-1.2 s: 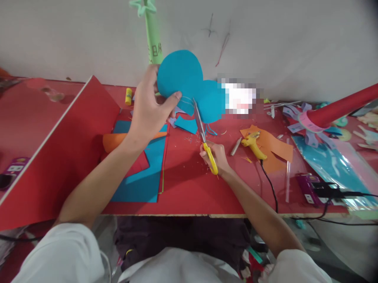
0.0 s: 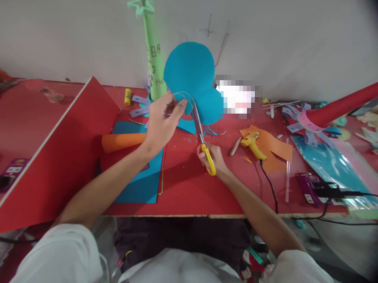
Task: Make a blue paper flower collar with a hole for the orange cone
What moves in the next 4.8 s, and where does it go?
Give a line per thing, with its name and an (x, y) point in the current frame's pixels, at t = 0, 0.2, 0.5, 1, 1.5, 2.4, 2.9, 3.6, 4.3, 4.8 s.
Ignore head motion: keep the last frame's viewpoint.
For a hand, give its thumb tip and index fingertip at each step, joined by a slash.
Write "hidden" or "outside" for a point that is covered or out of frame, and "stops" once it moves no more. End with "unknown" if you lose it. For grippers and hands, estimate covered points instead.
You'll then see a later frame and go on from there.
blue paper flower: (193, 82) (192, 83) (201, 91) (202, 94) (204, 95) (206, 95) (207, 98) (209, 102) stops
left hand: (193, 100)/(179, 114) (192, 102)/(177, 118) (194, 111)/(180, 122) (197, 112)/(182, 122) (196, 108)/(180, 121) (192, 111)/(181, 121) (193, 112)/(181, 123) (193, 114)/(181, 122) (196, 110)/(184, 122) (196, 109)/(183, 120)

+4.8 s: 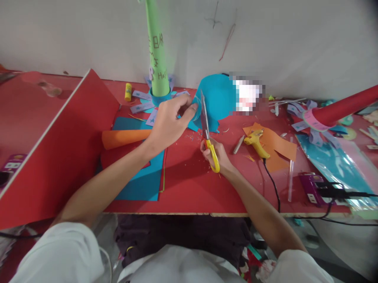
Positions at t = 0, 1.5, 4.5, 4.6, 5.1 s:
blue paper flower: (215, 101) (215, 108) (186, 123) (184, 118) (188, 89)
yellow and red scissors: (208, 138) (208, 138) (218, 133) (217, 131) (206, 128)
left hand: (202, 104)/(186, 116) (197, 105)/(188, 116) (185, 117)/(187, 112) (186, 108)/(184, 107) (179, 90)/(175, 97)
right hand: (204, 150)/(204, 152) (202, 148)/(206, 152) (206, 135)/(209, 140) (206, 135)/(211, 138) (208, 136)/(211, 132)

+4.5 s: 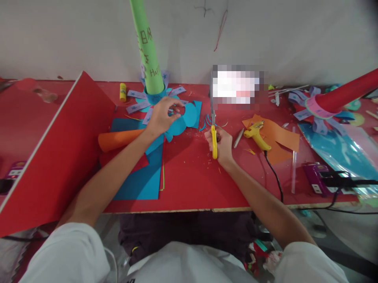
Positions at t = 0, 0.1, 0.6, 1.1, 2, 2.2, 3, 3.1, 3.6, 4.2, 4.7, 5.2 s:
blue paper flower: (182, 119) (179, 115) (178, 84) (204, 108) (217, 124) (211, 122) (197, 134) (197, 133) (207, 135) (213, 135) (214, 132) (213, 129)
yellow and red scissors: (213, 128) (212, 126) (202, 124) (208, 138) stops
left hand: (180, 113)/(183, 108) (181, 105)/(179, 104) (169, 85)/(166, 94) (196, 119)/(196, 127) (209, 132)/(209, 128) (202, 130)/(202, 124) (208, 136)/(207, 124) (210, 138)/(208, 124) (200, 129)/(201, 120) (203, 129)/(200, 120) (201, 122)/(194, 121) (200, 122)/(191, 122)
right hand: (203, 131)/(207, 136) (203, 131)/(209, 134) (205, 132)/(209, 127) (209, 126)/(207, 122) (208, 132)/(211, 130) (208, 133)/(208, 128) (204, 133)/(205, 123) (205, 133)/(205, 123) (221, 121)/(204, 119) (209, 138)/(208, 120) (216, 128)/(205, 120) (202, 138)/(204, 137)

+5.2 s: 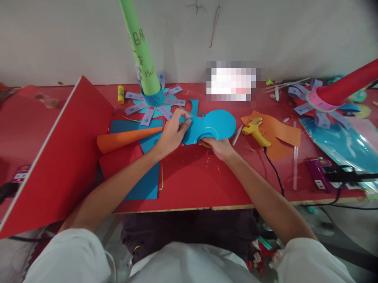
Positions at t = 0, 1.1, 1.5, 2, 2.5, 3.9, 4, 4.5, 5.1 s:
blue paper flower: (209, 127) (189, 126) (194, 130) (196, 131) (196, 132) (217, 126) (222, 127) (217, 99) (185, 115)
orange paper cone: (125, 138) (125, 138) (125, 138) (125, 138) (125, 138) (175, 97) (178, 97) (187, 117) (187, 117)
left hand: (194, 121)/(186, 121) (179, 127)/(177, 123) (181, 129)/(177, 134) (182, 128)/(174, 138) (180, 128)/(174, 138) (182, 75)/(172, 71) (184, 77)/(172, 70) (202, 110)/(199, 100) (165, 94)/(171, 95)
right hand: (197, 136)/(200, 136) (205, 130)/(209, 132) (208, 126)/(210, 129) (215, 122)/(224, 135) (215, 121)/(224, 134) (229, 114)/(227, 121) (232, 114)/(228, 118) (249, 81)/(224, 86) (207, 93)/(214, 108)

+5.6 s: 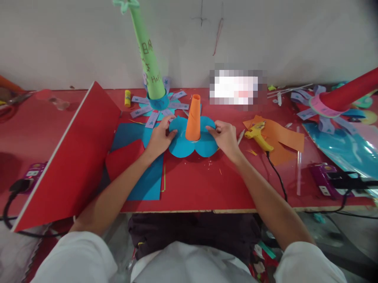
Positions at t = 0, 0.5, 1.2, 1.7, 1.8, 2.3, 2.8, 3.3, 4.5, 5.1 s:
blue paper flower: (193, 140) (192, 142) (191, 147) (194, 146) (195, 146) (190, 130) (191, 132) (201, 133) (196, 138) (195, 134)
orange paper cone: (194, 119) (194, 119) (194, 119) (190, 122) (191, 122) (177, 120) (187, 137) (198, 138) (196, 141) (193, 141)
left hand: (177, 131)/(176, 118) (178, 130)/(178, 117) (189, 146)/(191, 131) (193, 142)/(188, 123) (195, 143)/(188, 123) (173, 123)/(177, 117) (180, 127)/(182, 127) (178, 130)/(184, 129) (191, 146)/(186, 129) (192, 146)/(189, 129)
right hand: (205, 124)/(219, 133) (208, 127)/(209, 123) (193, 150)/(190, 131) (213, 127)/(211, 127) (213, 127)/(211, 128) (222, 121)/(214, 122) (204, 134)/(204, 130) (212, 127)/(212, 126) (202, 141)/(200, 129) (199, 145)/(198, 130)

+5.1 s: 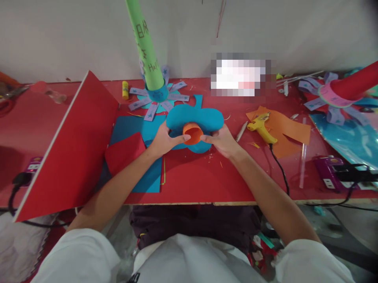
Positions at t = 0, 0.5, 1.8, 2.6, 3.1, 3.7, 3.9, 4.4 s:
blue paper flower: (195, 126) (196, 127) (194, 125) (191, 124) (194, 123) (196, 118) stops
left hand: (192, 138)/(188, 120) (192, 138)/(187, 121) (188, 136)/(183, 118) (183, 125)/(179, 120) (184, 128)/(183, 124) (183, 129)/(183, 120) (183, 127)/(181, 126) (168, 113)/(183, 115)
right hand: (199, 137)/(198, 122) (199, 134)/(197, 122) (200, 135)/(198, 122) (202, 129)/(199, 121) (206, 124)/(202, 119) (209, 124)/(203, 114) (211, 122)/(203, 117) (205, 128)/(204, 117)

